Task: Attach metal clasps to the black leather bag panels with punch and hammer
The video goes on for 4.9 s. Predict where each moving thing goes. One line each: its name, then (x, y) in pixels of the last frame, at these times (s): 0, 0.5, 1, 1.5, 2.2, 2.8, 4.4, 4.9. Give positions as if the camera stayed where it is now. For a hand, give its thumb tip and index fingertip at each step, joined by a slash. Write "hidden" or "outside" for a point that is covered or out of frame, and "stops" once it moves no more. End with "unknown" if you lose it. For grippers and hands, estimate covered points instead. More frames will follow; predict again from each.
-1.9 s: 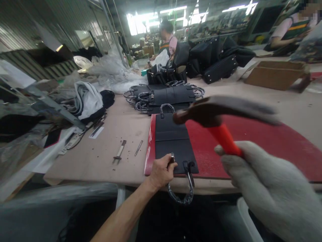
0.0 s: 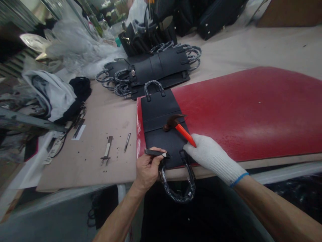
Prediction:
claw hammer with orange and black handle: (186, 135) (186, 135) (186, 135) (188, 136) (214, 158) (205, 171) (189, 132) (189, 131)
flat dark notched punch: (155, 153) (160, 154) (164, 152) (167, 154) (170, 155) (169, 157) (122, 144) (129, 150)
left hand: (161, 154)/(162, 151) (165, 155)/(167, 152) (168, 154)/(171, 152) (170, 155)/(173, 153) (172, 155)/(175, 153) (173, 155)/(175, 153) (125, 148)/(126, 150) (127, 139)/(129, 144)
right hand: (187, 144)/(190, 148) (187, 145)/(190, 148) (188, 145)/(190, 147) (187, 144)/(192, 149) (234, 179)/(243, 186) (229, 176)/(243, 182) (188, 142)/(193, 145) unknown

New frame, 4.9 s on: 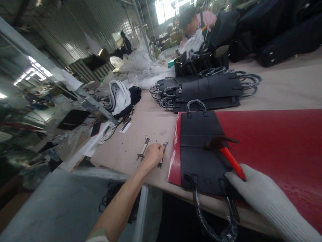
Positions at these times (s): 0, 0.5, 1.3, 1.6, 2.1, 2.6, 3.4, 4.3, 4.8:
claw hammer with orange and black handle: (231, 162) (231, 161) (229, 162) (229, 161) (229, 162) (228, 161) (306, 211) (222, 161) (223, 161)
thin round silver punch: (164, 145) (164, 146) (195, 165) (196, 166) (198, 167) (202, 172) (209, 177) (208, 180) (165, 151)
left hand: (162, 147)/(162, 152) (164, 150)/(164, 151) (204, 172)/(194, 165) (204, 169)/(197, 166) (205, 169)/(199, 167) (205, 176)/(209, 177) (208, 180)/(214, 182) (210, 184)/(215, 184) (168, 148)/(168, 149)

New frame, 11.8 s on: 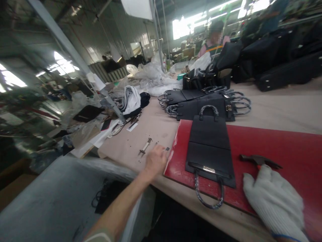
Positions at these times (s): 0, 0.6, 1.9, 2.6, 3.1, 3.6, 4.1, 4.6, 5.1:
claw hammer with orange and black handle: (262, 166) (265, 168) (279, 200) stops
two-pronged metal punch: (145, 147) (146, 147) (180, 153) (182, 155) (183, 155) (184, 158) (182, 154) (183, 155) (187, 158)
left hand: (165, 152)/(165, 151) (146, 153)/(143, 152) (186, 160)/(186, 158) (188, 162)/(189, 160) (189, 162)/(189, 160) (189, 163)/(190, 162) (188, 161)/(188, 160) (188, 161)/(189, 160) (191, 164)/(193, 163)
right hand: (248, 171)/(261, 167) (248, 172)/(259, 164) (205, 175)/(207, 162) (205, 176)/(208, 162) (205, 176)/(208, 162) stops

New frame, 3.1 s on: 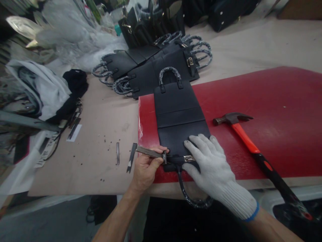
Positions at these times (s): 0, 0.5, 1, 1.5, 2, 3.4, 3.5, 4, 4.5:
two-pronged metal punch: (152, 153) (154, 157) (150, 153) (151, 153) (157, 157) (148, 159) (144, 156) (146, 161) (147, 162)
black leather bag panel with metal clasp: (181, 124) (181, 125) (181, 125) (182, 125) (180, 125) (183, 136) (181, 136) (183, 134) (181, 136)
left hand: (162, 156)/(162, 153) (163, 158)/(164, 156) (161, 156)/(161, 153) (162, 155)/(163, 153) (166, 159)/(168, 157) (162, 157)/(161, 155) (160, 155)/(160, 153) (158, 161)/(160, 158) (161, 162)/(162, 160)
right hand: (186, 161)/(185, 143) (186, 161)/(186, 143) (186, 160)/(186, 144) (187, 161)/(186, 144) (188, 160)/(186, 145) (175, 175)/(173, 172) (174, 175)/(172, 174) (182, 187)/(181, 163) (182, 187)/(182, 169)

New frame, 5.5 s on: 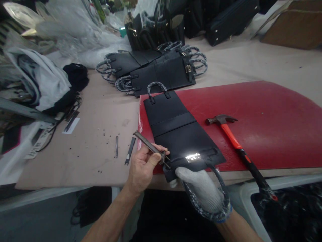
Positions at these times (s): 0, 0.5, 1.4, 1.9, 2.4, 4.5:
two-pronged metal punch: (150, 147) (153, 148) (154, 147) (155, 138) (162, 146) hidden
black leather bag panel with metal clasp: (177, 128) (175, 129) (176, 127) (174, 125) (172, 123) hidden
left hand: (161, 152)/(162, 149) (163, 151)/(164, 150) (163, 155)/(166, 151) (161, 146)/(165, 143) (164, 153)/(168, 149) unknown
right hand: (174, 157)/(168, 156) (176, 171)/(171, 173) (173, 169)/(171, 173) unknown

